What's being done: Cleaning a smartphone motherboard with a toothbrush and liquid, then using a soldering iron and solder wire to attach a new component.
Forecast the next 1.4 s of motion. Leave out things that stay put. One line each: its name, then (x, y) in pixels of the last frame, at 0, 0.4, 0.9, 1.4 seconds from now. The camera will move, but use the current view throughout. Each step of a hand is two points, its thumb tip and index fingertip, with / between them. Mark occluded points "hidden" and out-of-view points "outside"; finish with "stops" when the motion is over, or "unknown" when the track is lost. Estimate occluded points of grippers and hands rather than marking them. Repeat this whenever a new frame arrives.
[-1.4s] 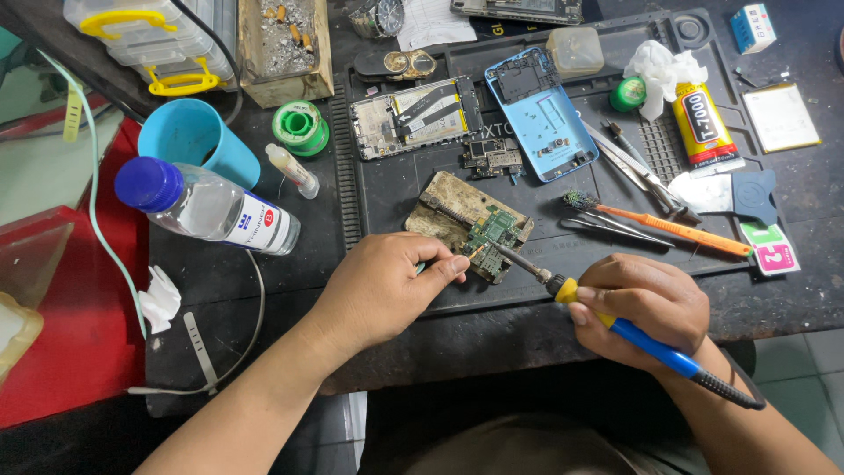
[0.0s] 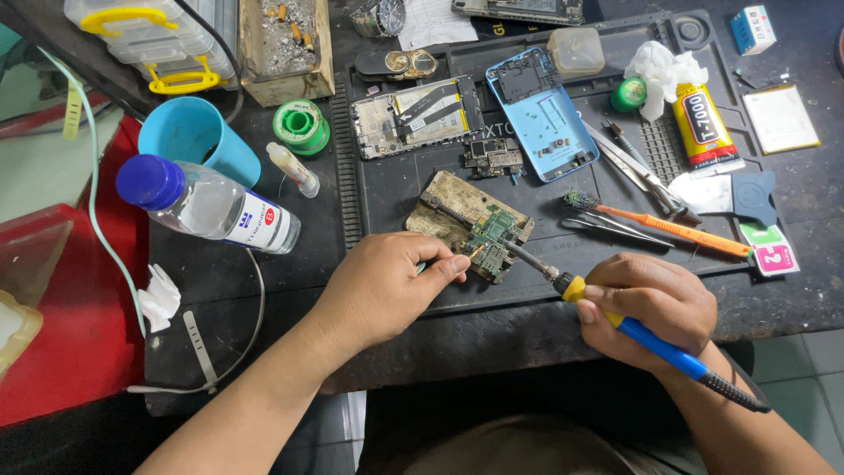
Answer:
right hand: (578, 303)/(596, 301) (564, 305)/(575, 301) (564, 308)/(576, 306) (571, 310)/(585, 305)

